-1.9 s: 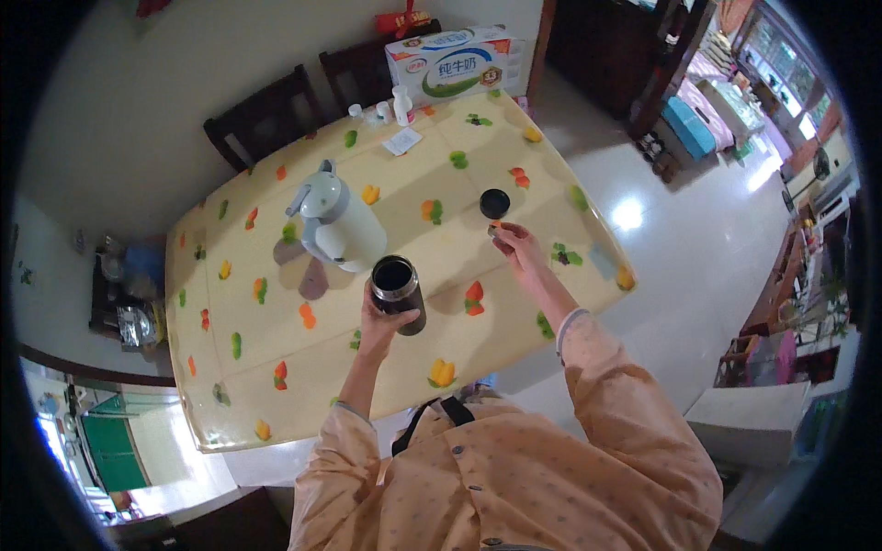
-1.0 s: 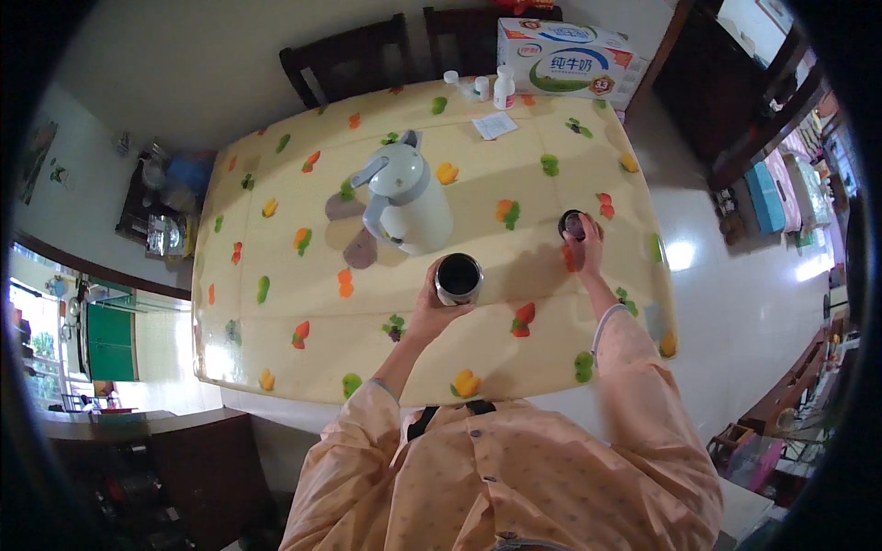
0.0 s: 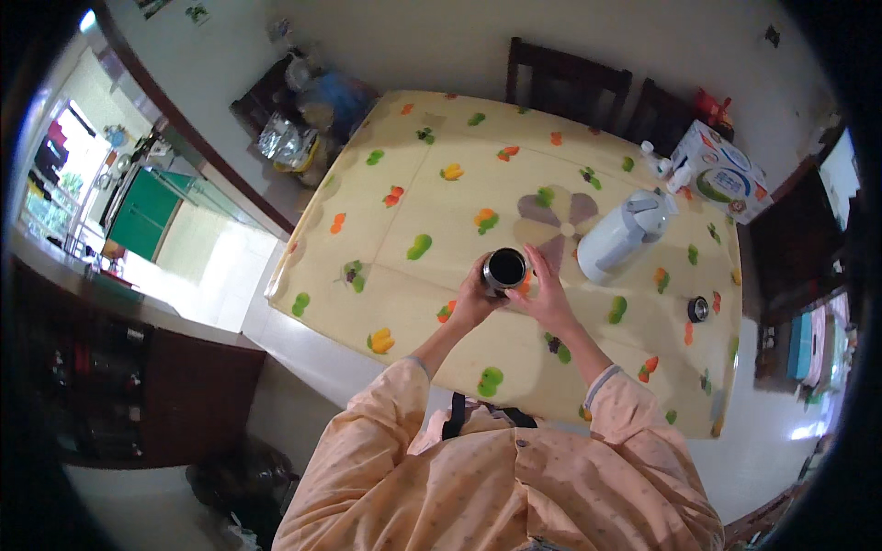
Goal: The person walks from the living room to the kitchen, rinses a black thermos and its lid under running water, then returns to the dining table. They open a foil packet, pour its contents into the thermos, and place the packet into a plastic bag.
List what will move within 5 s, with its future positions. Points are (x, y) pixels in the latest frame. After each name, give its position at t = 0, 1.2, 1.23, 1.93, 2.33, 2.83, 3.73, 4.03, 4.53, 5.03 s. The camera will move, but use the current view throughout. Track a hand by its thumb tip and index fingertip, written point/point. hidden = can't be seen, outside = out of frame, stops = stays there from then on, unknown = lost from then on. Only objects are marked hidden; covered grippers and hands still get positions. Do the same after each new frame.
silver foil packet: (281, 141) (281, 141) (281, 141) (281, 141) (298, 145) (262, 135) (354, 228) (364, 246) (357, 259) (357, 228)
left hand: (512, 299)/(493, 252) (255, 292)/(254, 294) (254, 292)/(253, 293) (265, 182)/(262, 169) (280, 162)/(280, 154) (254, 141)/(254, 142) (336, 285)/(340, 279) (357, 298)/(359, 288) (367, 278)/(367, 284) (360, 248)/(360, 246)
right hand: (511, 290)/(528, 245) (326, 310)/(328, 294) (322, 304)/(326, 290) (290, 252)/(293, 235) (292, 243)/(296, 237) (284, 233)/(288, 228) (380, 261)/(387, 267) (393, 281)/(393, 291) (369, 266)/(371, 285) (385, 267)/(390, 256)

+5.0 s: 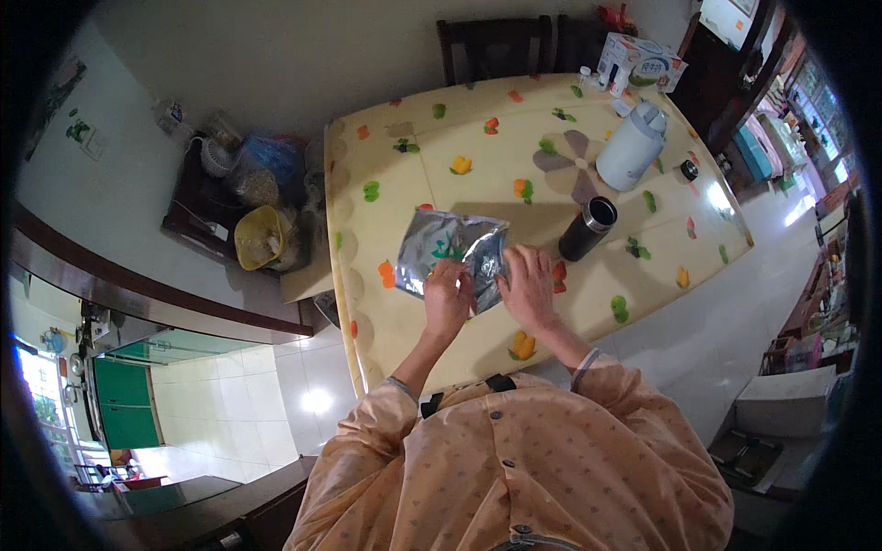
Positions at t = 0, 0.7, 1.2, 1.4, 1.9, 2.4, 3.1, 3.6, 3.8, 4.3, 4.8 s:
silver foil packet: (451, 256) (474, 280) (478, 289) (492, 293) (502, 290) (504, 288) (490, 282) (476, 264) (481, 259) (505, 267) (496, 261)
left hand: (462, 275)/(460, 273) (501, 287)/(498, 289) (513, 304)/(508, 301) (487, 319)/(486, 282) (444, 310)/(441, 281) (445, 312)/(444, 283) (427, 302)/(431, 276) (414, 297)/(419, 272) (421, 300)/(427, 273) (448, 307)/(452, 280) (447, 311)/(447, 288)
right hand: (504, 274)/(507, 260) (482, 298)/(476, 288) (491, 302)/(483, 292) (495, 297)/(488, 288) (504, 293)/(496, 285) (506, 288)/(497, 281) (500, 277)/(490, 269) (562, 229)/(557, 226) (597, 204)/(594, 201) (599, 200)/(598, 202) (604, 198)/(601, 198)

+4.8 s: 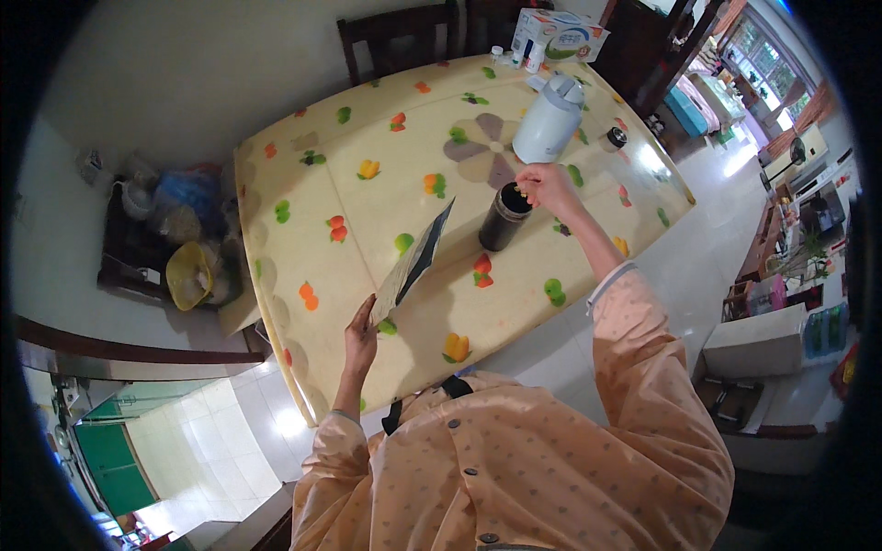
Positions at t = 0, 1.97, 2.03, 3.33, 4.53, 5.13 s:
silver foil packet: (415, 264) (330, 324) (322, 329) (149, 286) stops
left hand: (375, 323)/(371, 299) (299, 331)/(300, 325) (294, 334)/(294, 328) (164, 320)/(167, 318) (216, 320)/(210, 318) (247, 235)/(239, 232)
right hand: (520, 182)/(516, 182) (361, 286)/(355, 276) (350, 284)/(345, 275) (243, 259)/(245, 250) (276, 277)/(274, 280) (282, 270)/(282, 274)

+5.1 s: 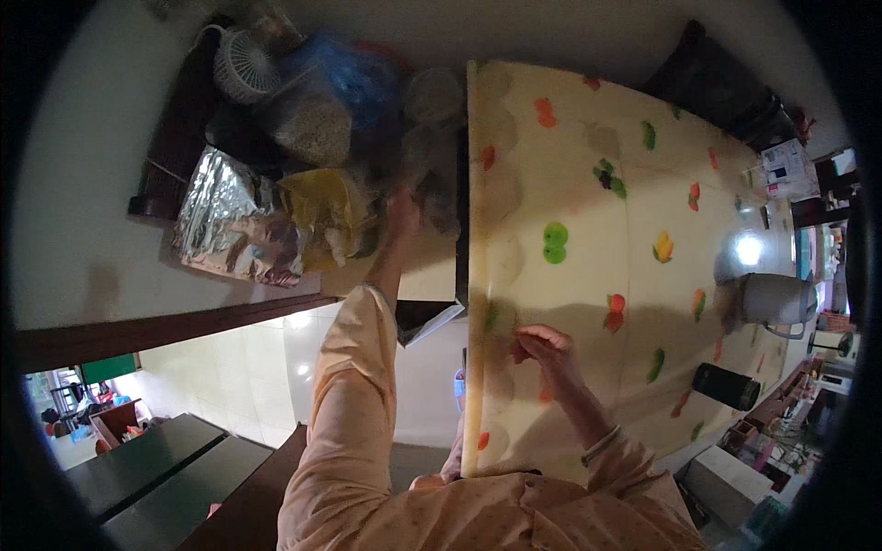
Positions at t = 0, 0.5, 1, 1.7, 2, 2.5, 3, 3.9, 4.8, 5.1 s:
large translucent plastic bag with green print: (425, 193) (416, 185) (415, 303) (619, 431) (619, 444) (617, 438) (619, 455) (604, 448) (583, 425) (573, 449)
left hand: (424, 194)/(407, 178) (414, 197)/(407, 197) (401, 324)/(390, 335) (636, 450)/(637, 436) (624, 440)/(628, 432) (561, 433)/(554, 421) (603, 445)/(605, 439) (564, 467)/(566, 472) (492, 418)/(507, 412) (416, 416)/(419, 365)
right hand: (524, 337)/(514, 332) (528, 339)/(518, 336) (521, 395)/(515, 377) (627, 434)/(650, 420) (632, 438)/(643, 433) (678, 415)/(681, 407) (660, 453)/(668, 446) (655, 428)/(655, 417) (609, 465)/(601, 446) (624, 478)/(615, 467)

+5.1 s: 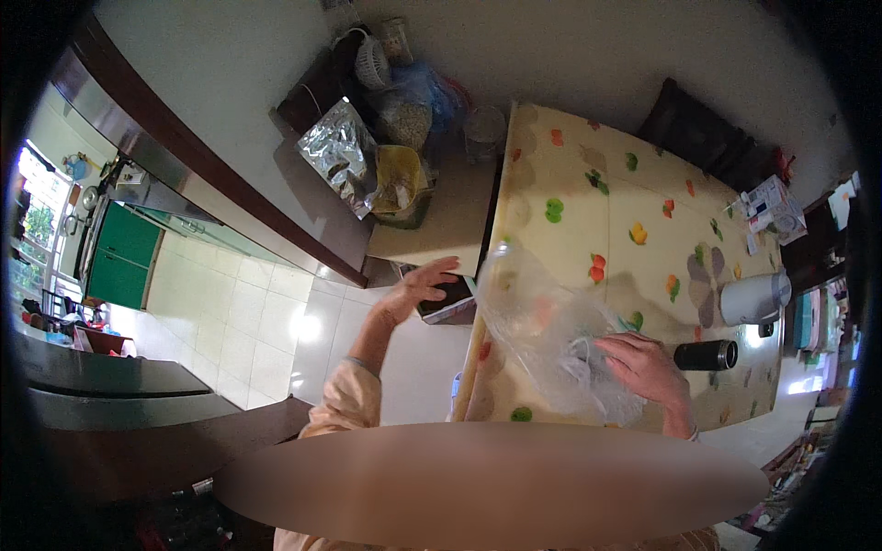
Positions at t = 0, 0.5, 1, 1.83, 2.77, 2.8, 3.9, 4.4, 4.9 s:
silver foil packet: (340, 156) (341, 155) (363, 137) (526, 206) stops
large translucent plastic bag with green print: (562, 344) (561, 364) stops
small clear bag of pale pieces: (401, 193) (401, 193) (401, 193) (401, 193) (381, 191) (381, 191) (570, 197) (673, 290) (685, 343)
left hand: (441, 290)/(451, 258) (353, 199)/(332, 195) (370, 179)/(374, 177) (403, 215)/(399, 210) (371, 175)/(370, 176) (368, 175)/(367, 175) (552, 178)/(557, 166) (674, 298)/(666, 292) (681, 334)/(677, 333)
right hand: (609, 363)/(598, 345) (505, 225)/(495, 215) (483, 207)/(477, 194) (549, 250)/(547, 232) (536, 241)/(533, 236) (535, 242)/(533, 236) (587, 191)/(576, 199) (678, 285)/(668, 286) (693, 323)/(680, 333)

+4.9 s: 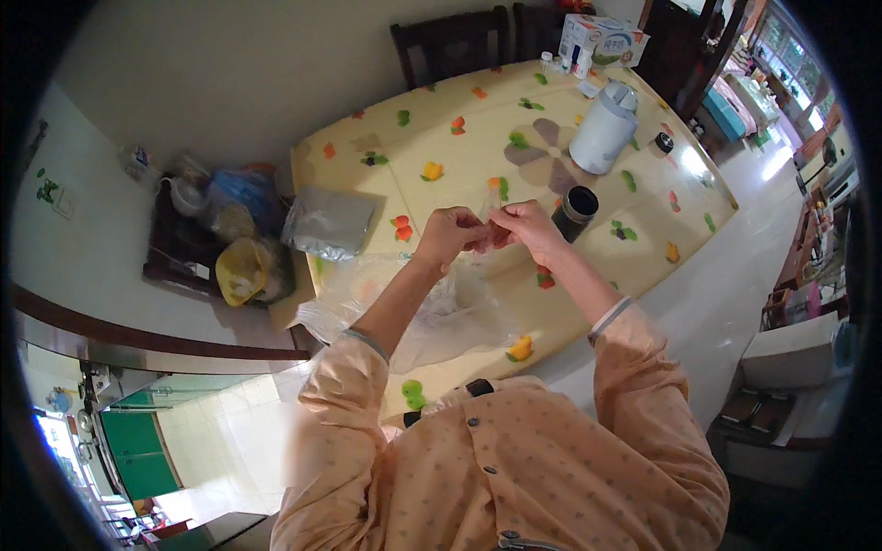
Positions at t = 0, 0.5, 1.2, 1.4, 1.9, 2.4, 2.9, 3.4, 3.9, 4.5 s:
small clear bag of pale pieces: (485, 234) (501, 263) (493, 282) (492, 286) (493, 291) (493, 289) (495, 285) (494, 284) (492, 285) (498, 277)
left hand: (485, 229)/(481, 230) (483, 259)/(476, 260) (490, 266)/(484, 268) (491, 273)/(487, 270) (479, 307)/(479, 295) (483, 299)/(483, 287) (480, 297)/(483, 286) (482, 297)/(483, 285) (480, 298)/(483, 286) (489, 289)/(484, 268)
right hand: (488, 210)/(489, 227) (527, 246)/(527, 238) (495, 277)/(495, 276) (499, 278)/(502, 279) (498, 284)/(494, 282) (493, 284)/(493, 283) (494, 283)/(497, 284) (492, 282)/(495, 282) (491, 279)/(491, 280) (505, 266)/(502, 266)

